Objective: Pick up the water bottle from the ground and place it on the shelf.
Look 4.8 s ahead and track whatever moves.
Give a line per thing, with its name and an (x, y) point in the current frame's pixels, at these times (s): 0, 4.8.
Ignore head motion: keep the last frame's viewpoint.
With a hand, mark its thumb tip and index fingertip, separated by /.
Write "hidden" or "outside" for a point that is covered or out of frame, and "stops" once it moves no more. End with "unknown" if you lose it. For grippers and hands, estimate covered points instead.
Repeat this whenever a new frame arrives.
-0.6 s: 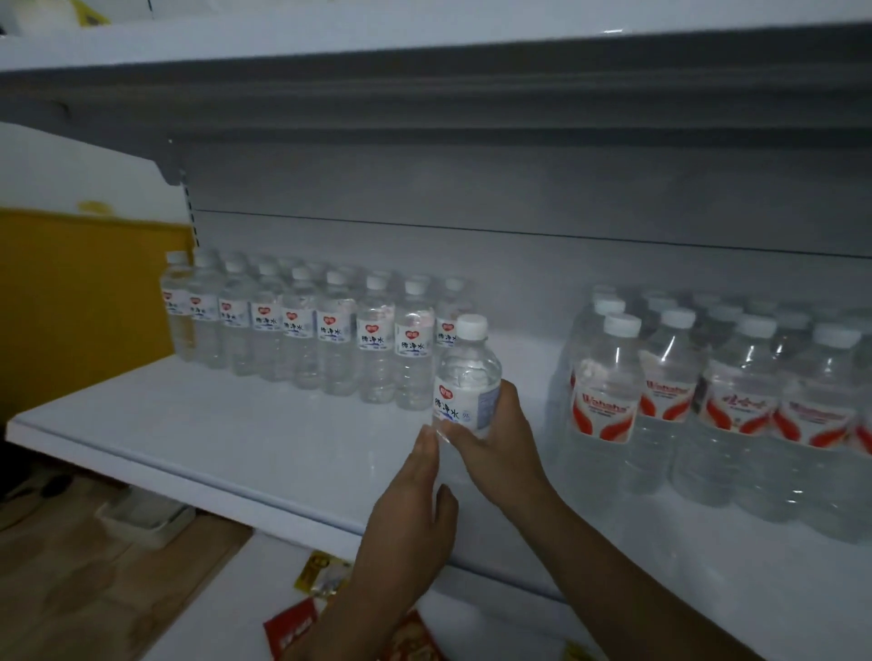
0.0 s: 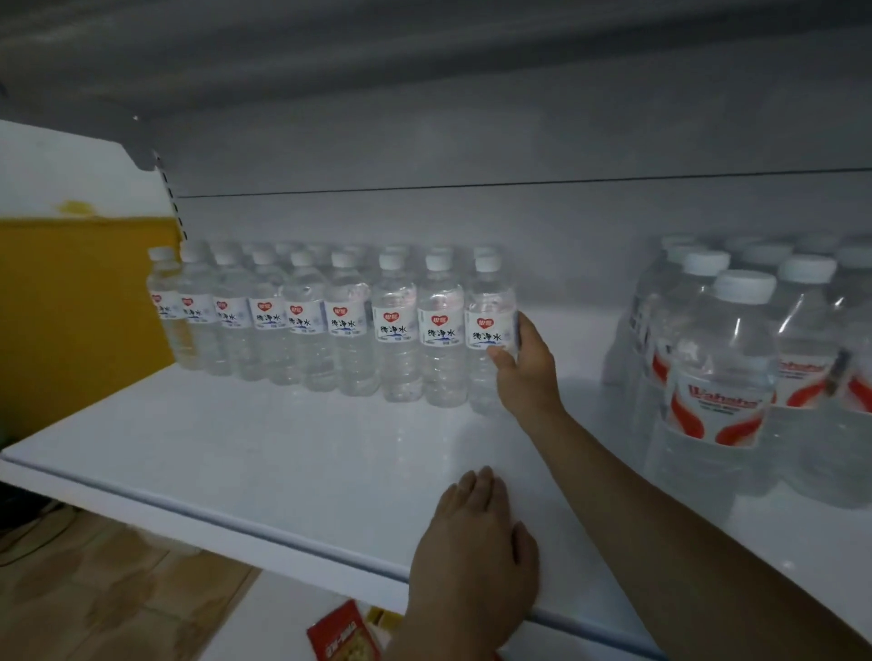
right hand: (493, 351)/(500, 315) outside

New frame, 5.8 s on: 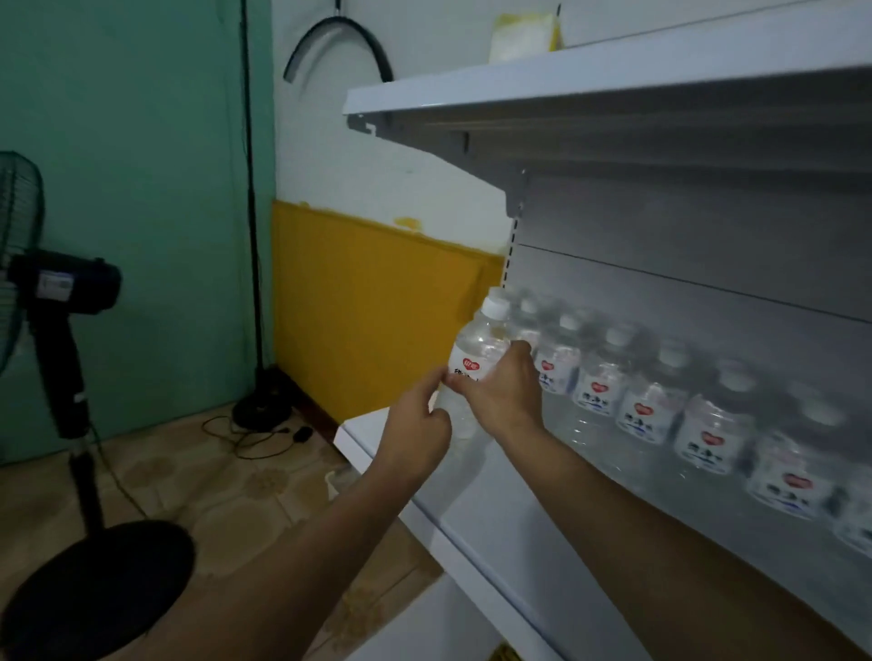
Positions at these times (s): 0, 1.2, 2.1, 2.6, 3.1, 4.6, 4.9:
water bottle with white heart-logo label: (476, 365) (461, 352) stops
water bottle with white heart-logo label: hidden hidden outside outside outside (634, 553) (578, 481)
left hand: (441, 410)/(460, 365) (233, 610)/(264, 555) outside outside outside (566, 608)/(596, 511) (534, 538)/(553, 454)
right hand: (440, 372)/(495, 350) (312, 498)/(344, 473) outside unknown

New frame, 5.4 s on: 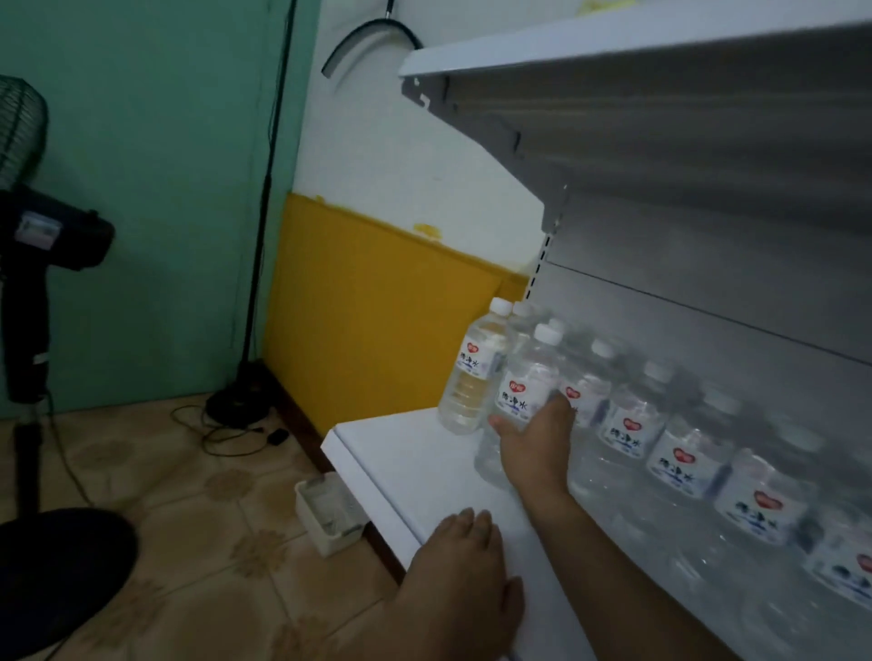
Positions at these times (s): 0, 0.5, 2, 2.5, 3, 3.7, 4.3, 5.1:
water bottle with white heart-logo label: hidden hidden hidden hidden outside outside outside (741, 660)
left hand: (520, 582)/(493, 526) (526, 578)/(516, 534) outside outside outside outside outside outside/(698, 651)

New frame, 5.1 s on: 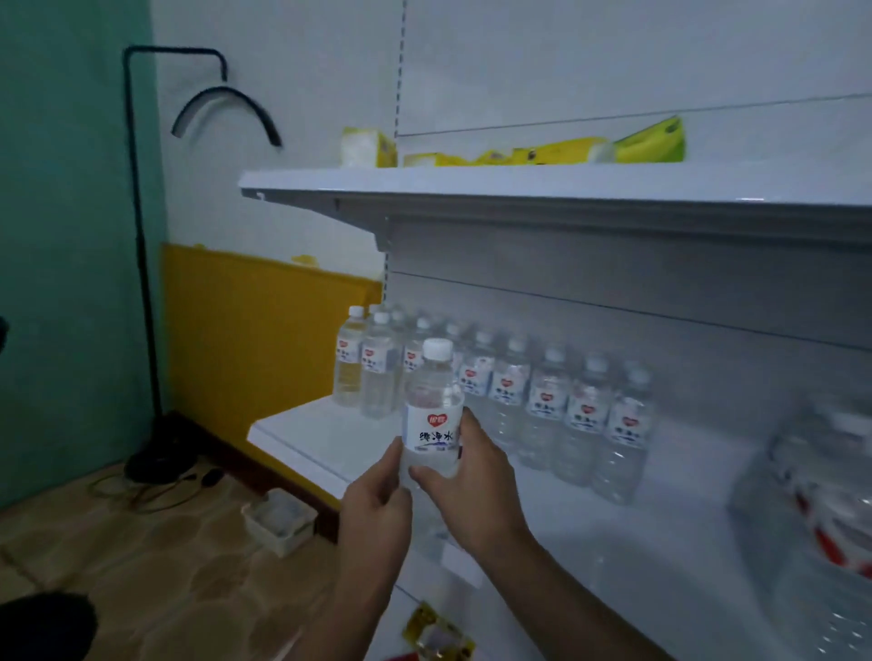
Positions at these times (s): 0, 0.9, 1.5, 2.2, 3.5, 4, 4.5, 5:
water bottle with white heart-logo label: (433, 433) (411, 380) (398, 370) hidden hidden (398, 372) stops
water bottle with red Wahaha label: hidden hidden hidden hidden outside (103, 561) (711, 505) outside
left hand: (401, 488)/(409, 432) (386, 427)/(398, 396) (375, 460)/(390, 444) outside outside (26, 658)/(65, 560) (645, 567)/(674, 493) outside
right hand: (408, 466)/(438, 415) (392, 395)/(424, 373) (382, 392)/(420, 376) outside outside (44, 575)/(86, 545) (657, 495)/(709, 455) outside

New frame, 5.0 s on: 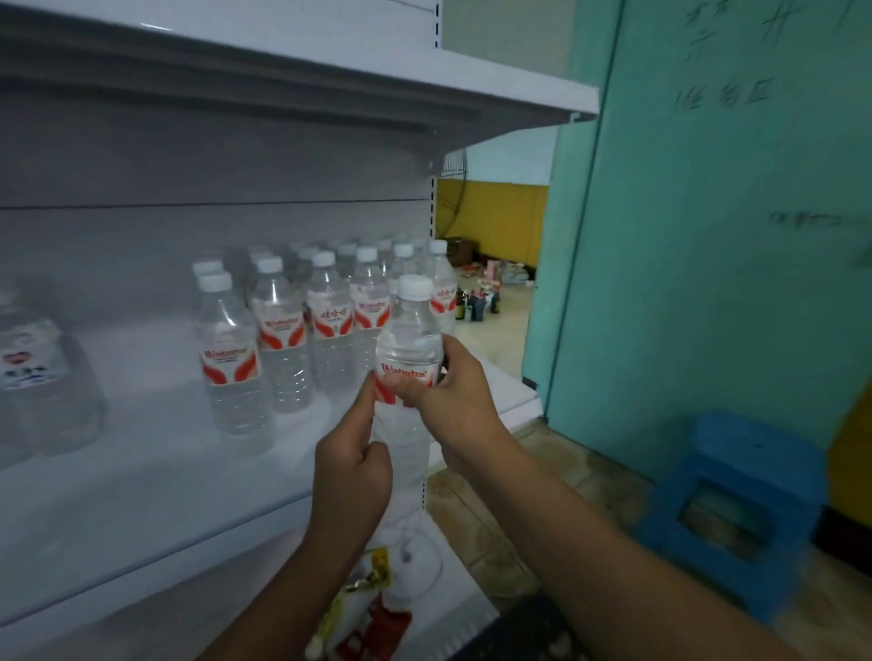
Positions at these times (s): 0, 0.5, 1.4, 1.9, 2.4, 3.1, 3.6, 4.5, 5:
water bottle with red Wahaha label: (407, 384) (311, 349) (286, 347) stops
water bottle with red Wahaha label: hidden hidden hidden hidden hidden hidden hidden outside (292, 398)
left hand: (377, 443)/(377, 365) (326, 467)/(314, 431) outside/(30, 606) unknown
right hand: (379, 379)/(405, 344) (295, 347)/(304, 317) outside unknown

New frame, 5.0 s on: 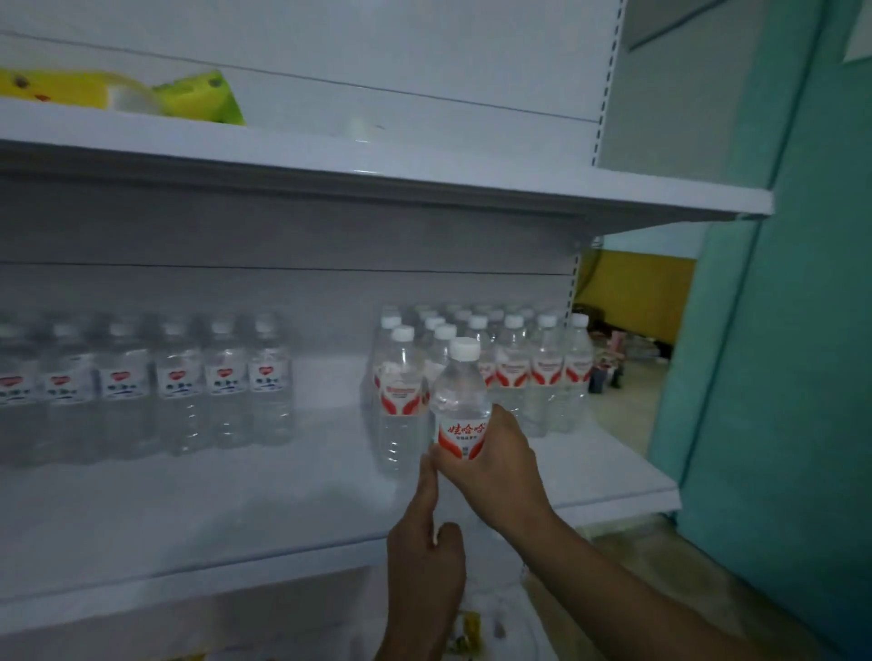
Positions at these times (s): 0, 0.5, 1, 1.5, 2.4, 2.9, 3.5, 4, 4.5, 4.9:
water bottle with red Wahaha label: (462, 436) (522, 411) (485, 388) (470, 396) hidden hidden hidden hidden hidden hidden
right hand: (427, 449)/(456, 413) (492, 417)/(514, 394) (459, 399)/(479, 372) (383, 458)/(395, 414) unknown

